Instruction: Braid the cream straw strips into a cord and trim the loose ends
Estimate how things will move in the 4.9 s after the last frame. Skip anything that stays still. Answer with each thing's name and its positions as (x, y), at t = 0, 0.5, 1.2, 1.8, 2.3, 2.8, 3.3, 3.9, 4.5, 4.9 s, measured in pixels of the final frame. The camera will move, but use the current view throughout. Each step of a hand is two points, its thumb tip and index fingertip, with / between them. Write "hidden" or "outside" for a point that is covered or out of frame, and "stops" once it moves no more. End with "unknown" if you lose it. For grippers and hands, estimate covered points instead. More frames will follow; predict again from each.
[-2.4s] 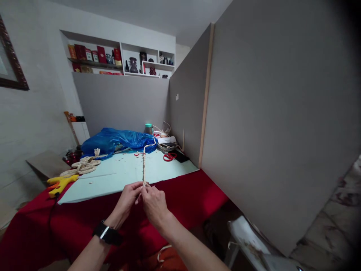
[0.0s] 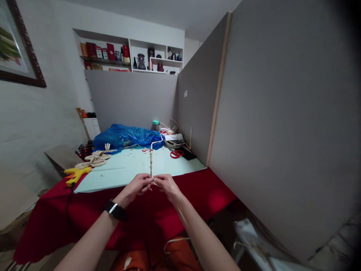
left hand: (155, 179)/(156, 178) (154, 181)/(154, 180) (151, 185)/(151, 184) (153, 190)/(151, 187) (151, 182)/(150, 180) (155, 183)/(154, 181) (152, 184)/(152, 181) (149, 184)/(150, 181) (151, 187)/(150, 184) (156, 196)/(155, 191)
right hand: (148, 181)/(149, 179) (150, 187)/(150, 188) (145, 182)/(147, 178) (149, 180)/(150, 179) (150, 182)/(149, 180) (151, 185)/(153, 181) (150, 191)/(149, 193) (146, 183)/(147, 181) (148, 184)/(149, 181) (149, 185)/(150, 182)

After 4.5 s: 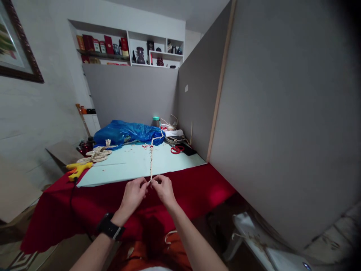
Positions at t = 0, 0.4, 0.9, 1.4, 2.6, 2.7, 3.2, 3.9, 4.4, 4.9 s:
left hand: (153, 182)/(151, 178) (158, 190)/(157, 185) (153, 183)/(152, 180) (154, 181)/(152, 178) (151, 184)/(151, 181) (151, 184)/(150, 181) (151, 184)/(149, 181) (153, 181)/(153, 178) (155, 180)/(155, 177) (154, 184)/(154, 181)
right hand: (150, 178)/(150, 176) (151, 180)/(151, 177) (149, 182)/(149, 179) (149, 185)/(152, 181) (149, 183)/(150, 180) (150, 183)/(152, 180) (151, 183)/(152, 184) (150, 183)/(150, 181) (156, 186)/(156, 187) (156, 193)/(152, 190)

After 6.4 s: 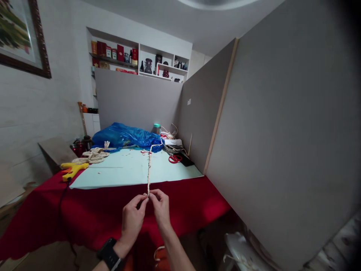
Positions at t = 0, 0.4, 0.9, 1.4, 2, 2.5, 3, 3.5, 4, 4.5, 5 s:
braided cream straw cord: (149, 165) (151, 165) (152, 158) (154, 146) (153, 150) (152, 153) (152, 155) (153, 156) (154, 152) stops
short red string: (145, 152) (145, 152) (145, 152) (145, 152) (145, 152) (145, 152) (145, 152) (145, 152) (149, 145) (150, 146) (149, 148)
left hand: (149, 198)/(148, 196) (156, 199)/(156, 197) (151, 167)/(155, 171) (146, 141)/(147, 142) (153, 155)/(155, 157) (150, 159)/(149, 161) (151, 164)/(150, 163) (150, 160)/(150, 162) (155, 150)/(154, 154) stops
right hand: (148, 191)/(148, 194) (155, 191)/(153, 194) (164, 176)/(163, 183) (172, 146)/(173, 151) (155, 155)/(153, 157) (154, 158)/(152, 158) (155, 150)/(153, 152) (154, 153)/(151, 155) (156, 147)/(156, 145) (155, 149)/(153, 151) (156, 150)/(154, 150)

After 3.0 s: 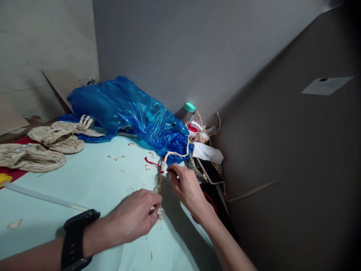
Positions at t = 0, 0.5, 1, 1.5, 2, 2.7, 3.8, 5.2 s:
braided cream straw cord: (160, 184) (161, 182) (166, 176) (169, 176) (168, 170) (167, 171) hidden (167, 167)
short red string: (153, 163) (153, 163) (162, 155) (163, 155) (160, 158) (165, 161) (165, 161) (168, 162)
left hand: (151, 212)/(149, 216) (152, 199)/(150, 207) (169, 175)/(166, 181) (166, 174)/(168, 182) (169, 176)/(168, 181) (169, 174)/(166, 179) unknown
right hand: (170, 173)/(166, 173) (166, 172)/(159, 171) (173, 166)/(175, 160) (171, 167)/(166, 166) (172, 169)/(168, 165) (171, 172)/(172, 170) (167, 154)/(165, 158) (190, 159)/(186, 153)

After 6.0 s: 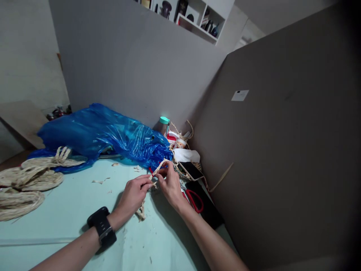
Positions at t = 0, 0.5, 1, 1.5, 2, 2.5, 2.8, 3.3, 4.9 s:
short red string: (151, 172) (140, 172) (143, 176) (147, 171) (149, 171) (150, 172) (153, 170) (159, 163) (150, 174)
left hand: (155, 181)/(154, 179) (157, 186)/(157, 182) (155, 182)/(154, 177) (155, 180)/(154, 175) (149, 175)/(148, 171) (149, 175)/(148, 171) (151, 174)/(150, 171) (155, 174)/(154, 172) (154, 173)/(154, 172)
right hand: (158, 175)/(159, 168) (149, 176)/(154, 165) (151, 168)/(150, 165) (149, 170)/(148, 167) unknown

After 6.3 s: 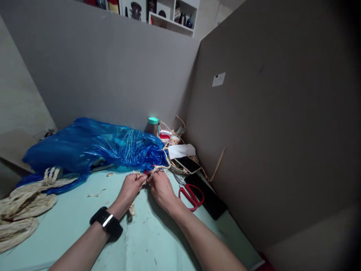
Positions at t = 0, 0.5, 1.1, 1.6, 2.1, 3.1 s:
braided cream straw cord: (149, 178) (148, 180) (147, 179) (147, 183) (145, 170) (147, 176)
short red string: (148, 174) (147, 174) (146, 173) (147, 176) (143, 169) (148, 176)
left hand: (149, 174)/(148, 173) (148, 176)/(148, 174) (146, 173)/(148, 173) (147, 175)/(148, 175) (143, 171)/(142, 169) (148, 172)/(146, 169)
right hand: (148, 180)/(147, 176) (149, 179)/(152, 179) (147, 172)/(149, 168) (147, 180)/(149, 179) (137, 169)/(137, 164) (146, 181)/(148, 180)

